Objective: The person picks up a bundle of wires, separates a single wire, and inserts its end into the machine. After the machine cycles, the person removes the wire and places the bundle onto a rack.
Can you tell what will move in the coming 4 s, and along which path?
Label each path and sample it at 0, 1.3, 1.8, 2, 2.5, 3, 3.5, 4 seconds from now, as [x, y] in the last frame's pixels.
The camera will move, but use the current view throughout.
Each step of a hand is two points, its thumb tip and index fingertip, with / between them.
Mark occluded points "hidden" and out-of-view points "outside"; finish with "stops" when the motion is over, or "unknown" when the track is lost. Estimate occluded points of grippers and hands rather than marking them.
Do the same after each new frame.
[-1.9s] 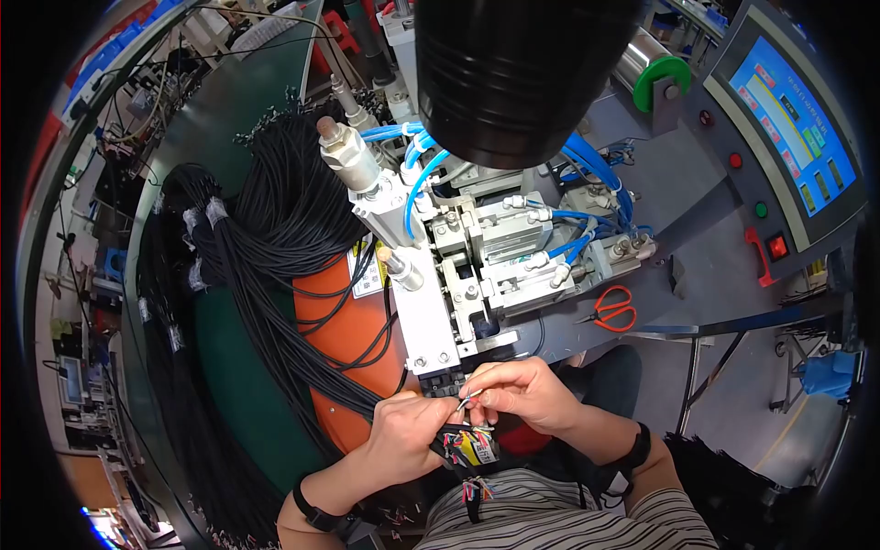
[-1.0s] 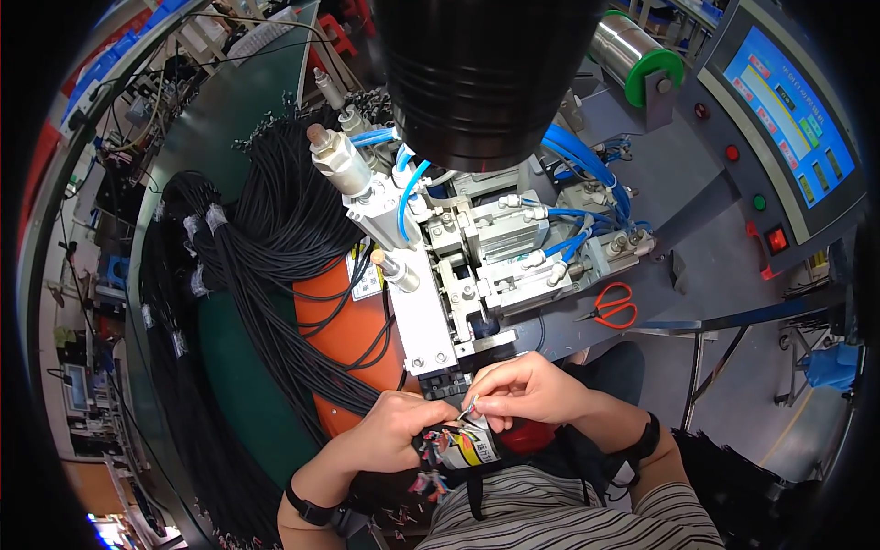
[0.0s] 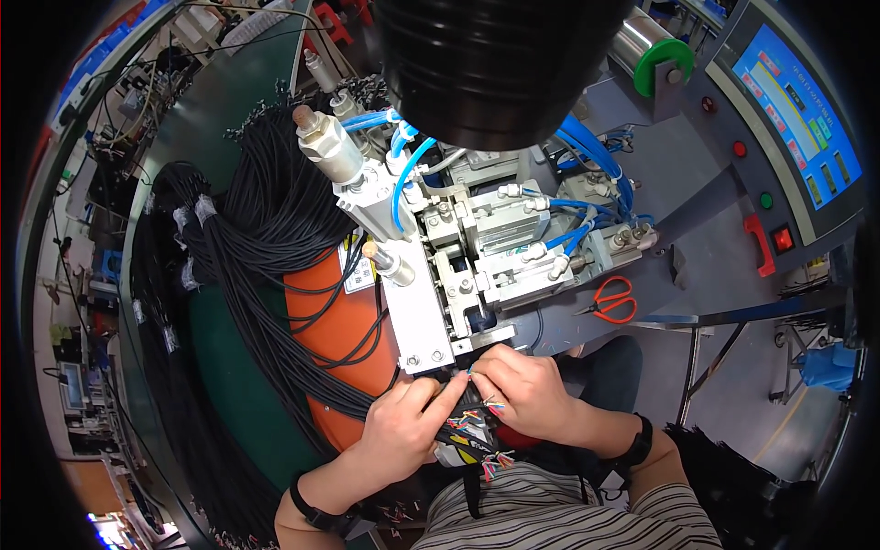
left hand: [439, 430]/[457, 378] [409, 415]/[421, 380] [447, 419]/[434, 398] [446, 427]/[434, 400] [458, 420]/[456, 395] [463, 422]/[453, 401] [449, 417]/[453, 406] [455, 423]/[459, 412]
right hand: [476, 381]/[478, 374] [470, 411]/[455, 395] [458, 403]/[447, 389] [462, 390]/[451, 372] [474, 397]/[456, 382] [470, 400]/[453, 386] [471, 398]/[454, 394] [472, 402]/[464, 395]

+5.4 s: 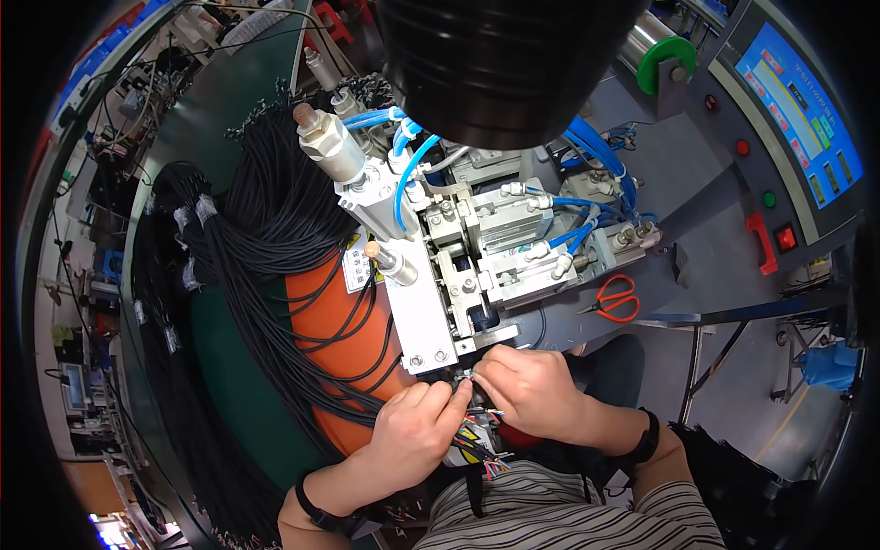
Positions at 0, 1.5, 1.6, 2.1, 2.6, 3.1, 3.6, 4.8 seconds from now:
left hand: [450, 421]/[467, 383] [426, 415]/[427, 388] [440, 418]/[438, 393] [447, 396]/[449, 386] [457, 412]/[453, 391] stops
right hand: [479, 380]/[483, 373] [463, 408]/[457, 392] [463, 396]/[452, 376] [473, 392]/[460, 375] [465, 398]/[466, 373] [477, 395]/[461, 381] [478, 393]/[464, 390] [474, 392]/[473, 387]

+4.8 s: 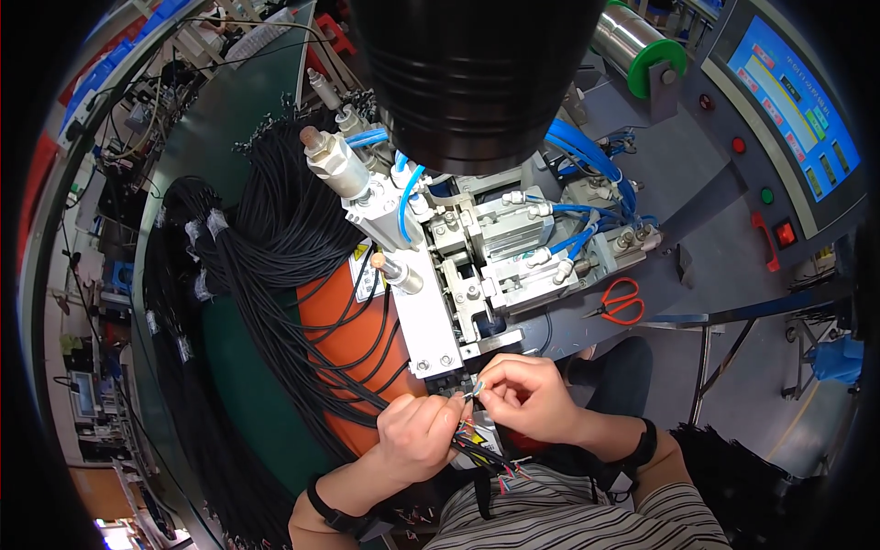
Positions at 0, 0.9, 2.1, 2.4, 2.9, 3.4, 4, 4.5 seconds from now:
right hand: [481, 395]/[480, 390] [486, 385]/[486, 376] [475, 400]/[466, 382] [476, 396]/[461, 380] [477, 399]/[464, 390] [472, 403]/[465, 384] [484, 398]/[468, 388] [480, 403]/[465, 395]

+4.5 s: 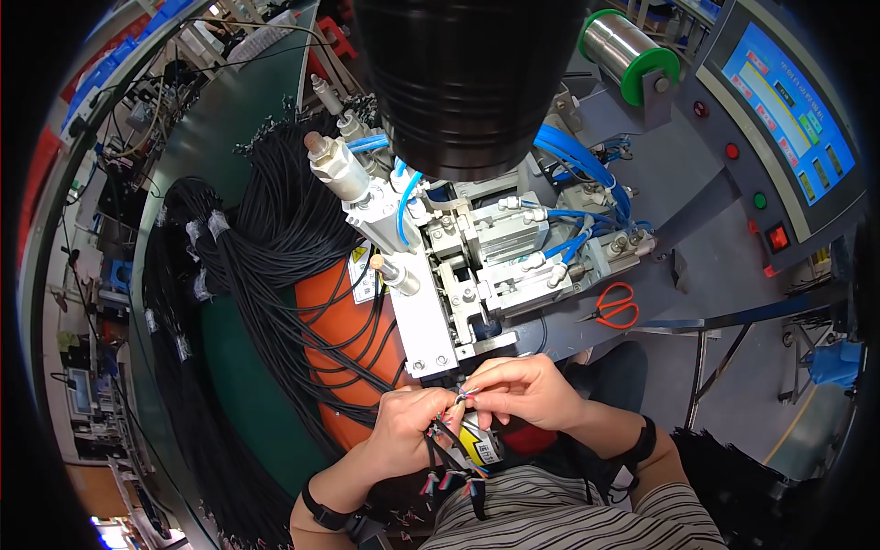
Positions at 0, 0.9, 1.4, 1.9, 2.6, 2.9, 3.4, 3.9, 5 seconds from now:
left hand: [461, 420]/[458, 411] [465, 425]/[458, 416] [463, 414]/[455, 410] [462, 412]/[454, 407] [464, 412]/[454, 410] [465, 412]/[453, 410] [453, 422]/[460, 383] [445, 429]/[462, 380] [446, 421]/[463, 384]
right hand: [476, 404]/[462, 396] [475, 397]/[468, 389] [477, 394]/[468, 385] [474, 396]/[466, 385] [472, 396]/[469, 390] [472, 391]/[471, 381] [480, 386]/[487, 381] stops

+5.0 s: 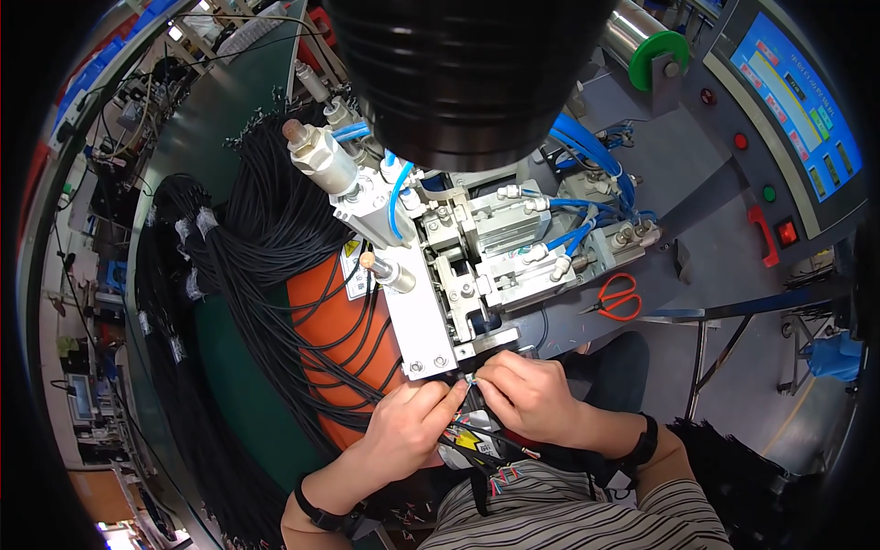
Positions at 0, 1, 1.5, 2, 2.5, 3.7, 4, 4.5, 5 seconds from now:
left hand: [446, 420]/[462, 382] [446, 426]/[468, 383] [449, 424]/[468, 381] [447, 425]/[467, 382] [429, 418]/[444, 382] [459, 431]/[463, 408] [455, 433]/[461, 405] [462, 426]/[459, 409] [469, 431]/[460, 416]
right hand: [484, 383]/[484, 378] [484, 387]/[483, 377] [483, 387]/[482, 376] [478, 386]/[478, 374] [477, 376]/[483, 374] [476, 418]/[460, 408] [471, 401]/[456, 387] [482, 403]/[464, 392] [479, 400]/[463, 395]

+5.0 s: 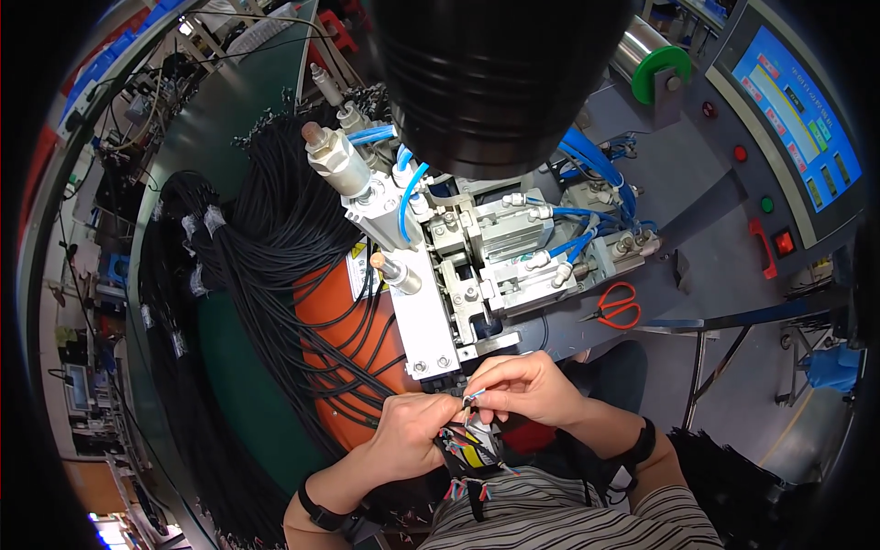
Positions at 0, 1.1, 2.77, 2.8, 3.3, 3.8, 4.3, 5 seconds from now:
bundle of black cables with colored wire ends: [309, 360] [312, 360] [292, 361] [292, 362] [294, 352] [302, 356] stops
left hand: [468, 433]/[460, 417] [453, 423]/[473, 384] [429, 416]/[443, 386] [431, 417]/[444, 388] [461, 412]/[465, 386] [468, 416]/[469, 397] [465, 411]/[460, 402] [449, 430]/[458, 417]
right hand: [479, 401]/[464, 396] [484, 388]/[486, 381] [468, 425]/[465, 410] [472, 418]/[468, 403] [490, 398]/[479, 386] [480, 391]/[476, 383] [482, 389]/[463, 379] [482, 394]/[469, 391]

